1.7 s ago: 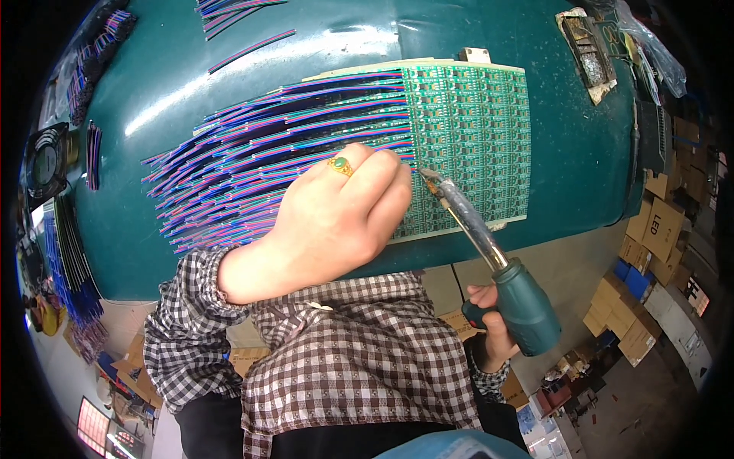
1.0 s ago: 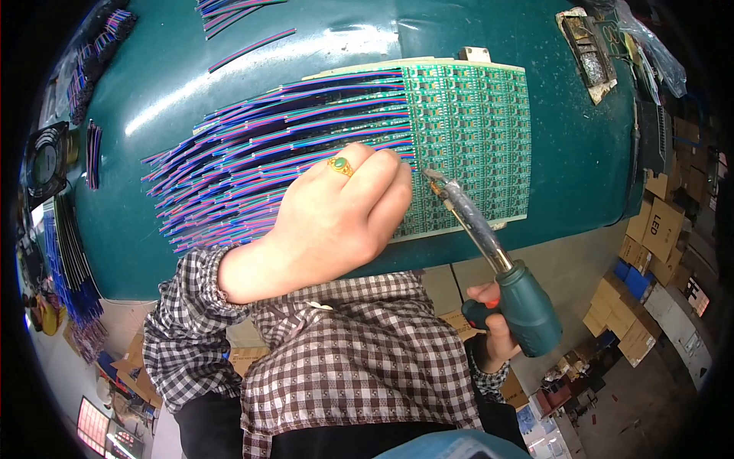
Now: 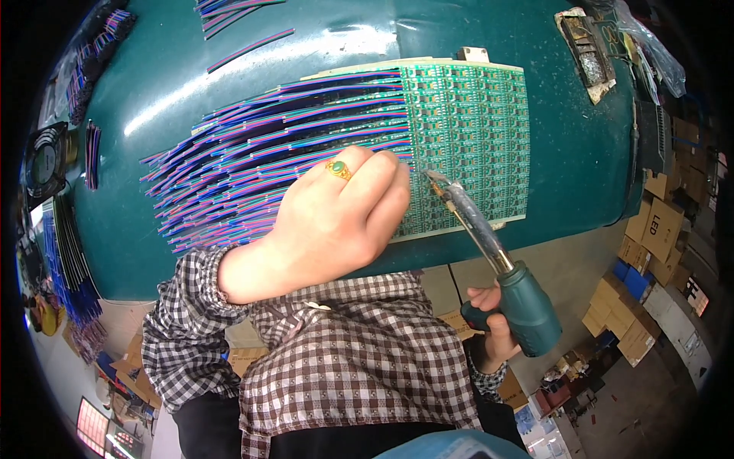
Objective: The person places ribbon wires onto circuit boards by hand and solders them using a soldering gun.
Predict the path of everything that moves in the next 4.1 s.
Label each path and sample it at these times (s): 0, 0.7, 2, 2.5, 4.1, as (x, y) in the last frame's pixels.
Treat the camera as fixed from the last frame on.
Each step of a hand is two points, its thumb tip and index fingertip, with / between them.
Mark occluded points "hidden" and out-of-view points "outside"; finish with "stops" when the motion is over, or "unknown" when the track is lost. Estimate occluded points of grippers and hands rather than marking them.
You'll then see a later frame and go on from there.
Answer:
teal soldering gun: (515, 275) (635, 154) (598, 159) (614, 236) (509, 276)
multicolored ribbon wire: (250, 48) (250, 48) (274, 29) hidden (412, 175)
right hand: (488, 320)/(493, 280) (629, 155)/(620, 145) (606, 169)/(583, 148) (615, 267)/(595, 218) (467, 322)/(492, 278)

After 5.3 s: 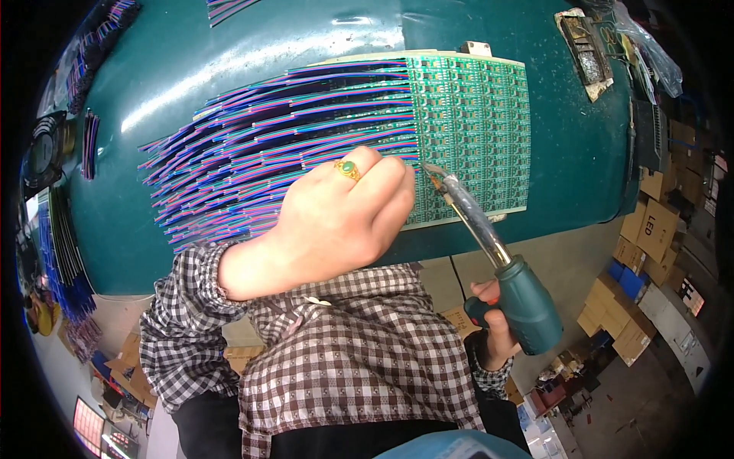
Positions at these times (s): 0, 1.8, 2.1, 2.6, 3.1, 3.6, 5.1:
right hand: (472, 318)/(495, 276) (472, 318)/(496, 279) (476, 320)/(499, 280) (477, 322)/(495, 283) (471, 320)/(494, 280) (482, 323)/(508, 278) (494, 322)/(502, 278)

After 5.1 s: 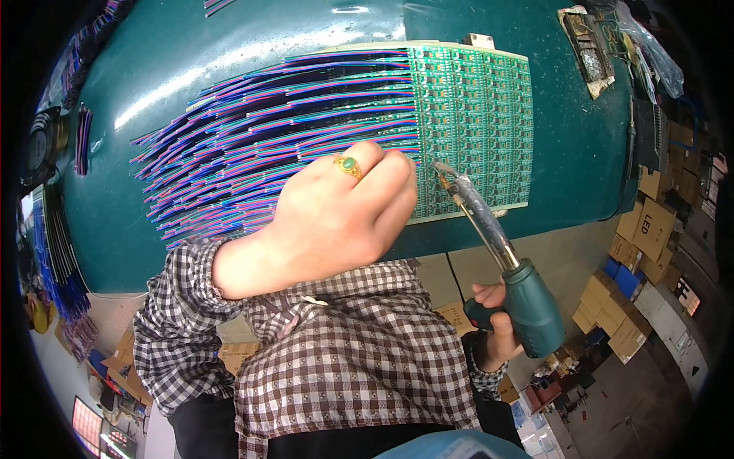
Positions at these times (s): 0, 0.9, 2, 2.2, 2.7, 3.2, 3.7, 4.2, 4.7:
teal soldering gun: (521, 273) (557, 243) (574, 229) (572, 228) (566, 236) (561, 250) (555, 253) (538, 275) (516, 278)
multicolored ribbon wire: (417, 161) (398, 159) (365, 164) (365, 164) (365, 164) (365, 164) (365, 164) hidden hidden
multicolored ribbon wire: hidden hidden (256, 13) (261, 16) (276, 14) outside (310, 48) (368, 112) (417, 175)
left hand: (377, 201)/(404, 167) (368, 203)/(409, 161) (241, 31)/(233, 26) (249, 24)/(240, 17) (259, 14)/(254, 7) (243, 6)/outside (369, 210)/(402, 172) (383, 208)/(405, 175) (382, 209)/(404, 178)
right hand: (495, 320)/(503, 275) (559, 283)/(529, 240) (578, 260)/(551, 226) (576, 260)/(550, 225) (568, 268)/(542, 234) (562, 281)/(539, 244) (556, 288)/(532, 250) (527, 315)/(519, 267) (485, 321)/(497, 282)

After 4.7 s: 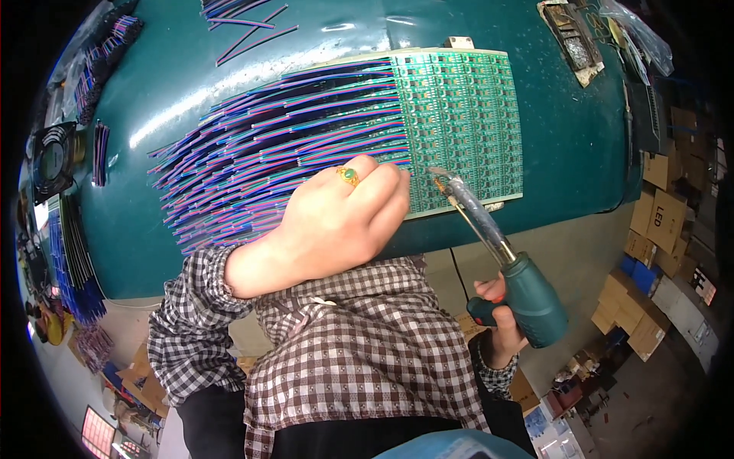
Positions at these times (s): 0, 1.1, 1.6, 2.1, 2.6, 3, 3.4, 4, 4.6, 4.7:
right hand: (489, 313)/(500, 275) (478, 310)/(497, 272) (471, 309)/(492, 273) (472, 312)/(496, 273) (476, 314)/(494, 276) (491, 309)/(489, 284) (479, 314)/(493, 278) (469, 311)/(490, 276) stops

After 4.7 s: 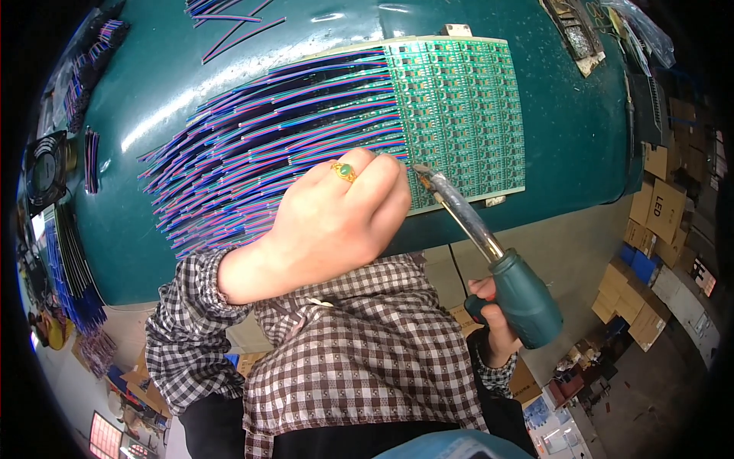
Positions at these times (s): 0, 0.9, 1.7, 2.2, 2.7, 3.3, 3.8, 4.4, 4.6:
teal soldering gun: (507, 264) (655, 226) (558, 259) (515, 268) (512, 269) (517, 277) (508, 275) (513, 276) (517, 276)
right hand: (469, 309)/(492, 272) (644, 216)/(638, 192) (551, 303)/(539, 254) (471, 314)/(496, 273) (471, 316)/(497, 272) (470, 323)/(495, 282) (459, 323)/(488, 280) (468, 325)/(490, 283) (470, 323)/(495, 279)

